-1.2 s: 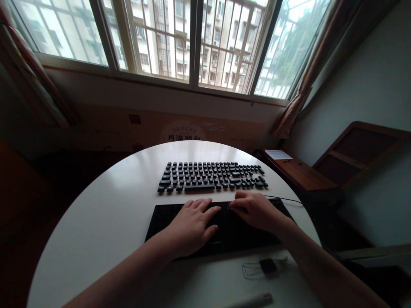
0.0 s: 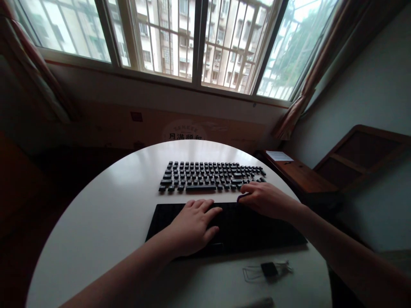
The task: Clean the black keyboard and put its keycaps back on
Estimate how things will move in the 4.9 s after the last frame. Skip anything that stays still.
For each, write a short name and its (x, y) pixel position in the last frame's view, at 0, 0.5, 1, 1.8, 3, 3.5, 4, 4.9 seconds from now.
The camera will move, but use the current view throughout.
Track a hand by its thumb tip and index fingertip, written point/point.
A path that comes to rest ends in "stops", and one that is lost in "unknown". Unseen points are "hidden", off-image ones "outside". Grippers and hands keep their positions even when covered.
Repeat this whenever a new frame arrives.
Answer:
right hand: (245, 204)/(244, 208) (241, 205)/(248, 211) (250, 202)/(248, 205) (248, 206)/(255, 212) (264, 211)/(257, 212) (268, 210)/(262, 212) (264, 204)/(256, 205) (271, 209)/(267, 210)

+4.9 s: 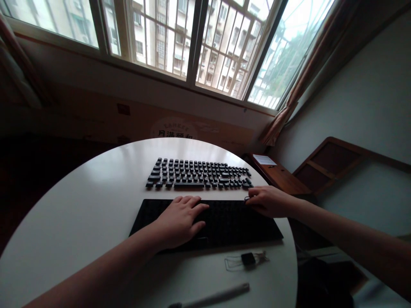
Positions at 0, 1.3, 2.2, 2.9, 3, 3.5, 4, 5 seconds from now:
purple cleaning cloth: hidden (244, 195) (249, 198) (259, 206) (259, 207) (258, 207) (255, 201) (251, 204)
right hand: (254, 207)/(249, 208) (243, 200)/(239, 200) (250, 202)/(241, 196) (249, 202)/(244, 199) (249, 202)/(244, 199) (247, 200)/(242, 198) (242, 199)/(241, 197) (241, 202)/(236, 200)

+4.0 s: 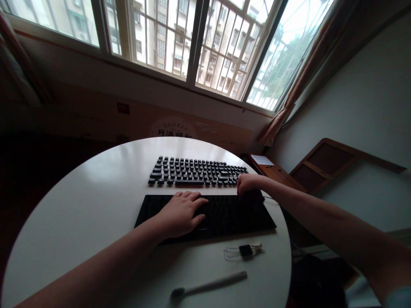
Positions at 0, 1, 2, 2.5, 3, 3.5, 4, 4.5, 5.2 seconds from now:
purple cleaning cloth: (252, 198) (249, 200) (264, 207) (259, 207) (263, 208) (261, 206) (257, 201) (263, 200) (270, 205)
right hand: (240, 196)/(239, 194) (239, 199)/(235, 197) (250, 195)/(251, 191) (246, 194)/(253, 195) (255, 193)/(255, 195) (247, 197)/(250, 195) (243, 196)/(247, 196) (248, 195)/(252, 193) (259, 194)/(258, 194)

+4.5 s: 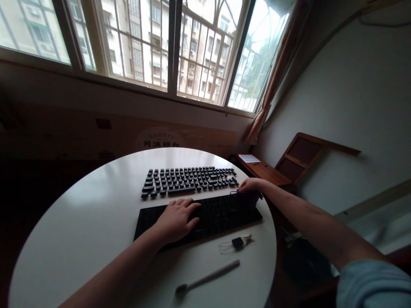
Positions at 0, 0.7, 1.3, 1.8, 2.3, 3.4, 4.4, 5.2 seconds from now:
purple cleaning cloth: (250, 196) (257, 200) (254, 199) (242, 200) (259, 201) (264, 302) hidden outside
left hand: (198, 219)/(200, 206) (198, 219)/(201, 206) (198, 219)/(200, 206) (198, 219)/(200, 206) (197, 218)/(200, 206) (145, 176)/(144, 189) unknown
right hand: (237, 194)/(241, 192) (246, 192)/(246, 192) (241, 191)/(240, 192) (236, 195)/(233, 197) (256, 190)/(253, 191) (247, 275)/(242, 268) outside outside

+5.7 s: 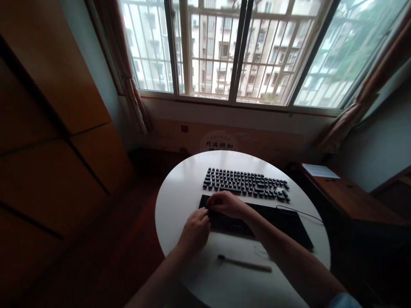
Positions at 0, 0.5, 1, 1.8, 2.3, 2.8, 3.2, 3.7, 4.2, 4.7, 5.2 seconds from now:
purple cleaning cloth: (216, 216) (207, 205) (205, 205) (207, 209) (216, 210) (227, 211) (254, 211) (281, 225) (253, 247) (260, 250) (272, 250)
left hand: (208, 223)/(215, 217) (206, 225)/(213, 216) (208, 225)/(214, 216) (208, 224)/(214, 216) (209, 226)/(213, 215) (209, 225)/(214, 215) (209, 225)/(214, 214) (213, 227)/(219, 215) (242, 249)/(245, 227) (248, 239)/(249, 249) (244, 238)/(245, 243)
right hand: (212, 208)/(208, 207) (206, 200)/(203, 201) (204, 201)/(202, 201) (209, 207)/(205, 208) (219, 207)/(216, 210) (230, 210)/(228, 214) (262, 204)/(260, 204) (274, 207)/(276, 208) (260, 246)/(262, 247) (261, 240)/(266, 262) (287, 223)/(273, 238)

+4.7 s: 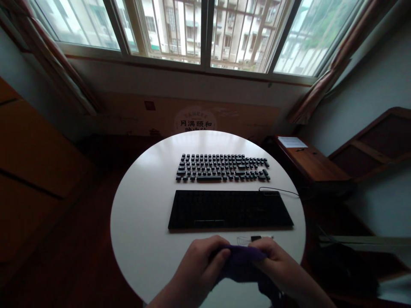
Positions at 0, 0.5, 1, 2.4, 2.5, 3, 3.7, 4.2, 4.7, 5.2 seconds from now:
purple cleaning cloth: (244, 264) (257, 256) (246, 201) (271, 200) (281, 201) (288, 203) (283, 202) (267, 200) (268, 202) (250, 206)
left hand: (229, 253)/(231, 262) (225, 244)/(227, 248) (199, 228)/(206, 211) (199, 226)/(207, 210) (199, 226)/(207, 210) (200, 226)/(207, 210) (196, 240)/(204, 223) stops
right hand: (245, 255)/(251, 274) (275, 225)/(259, 243) (246, 205)/(247, 211) (273, 201)/(272, 205) (281, 201)/(280, 205) (288, 204)/(289, 208) (284, 203)/(285, 209) (268, 203)/(268, 208) (267, 204)/(269, 211) (251, 207)/(253, 212)

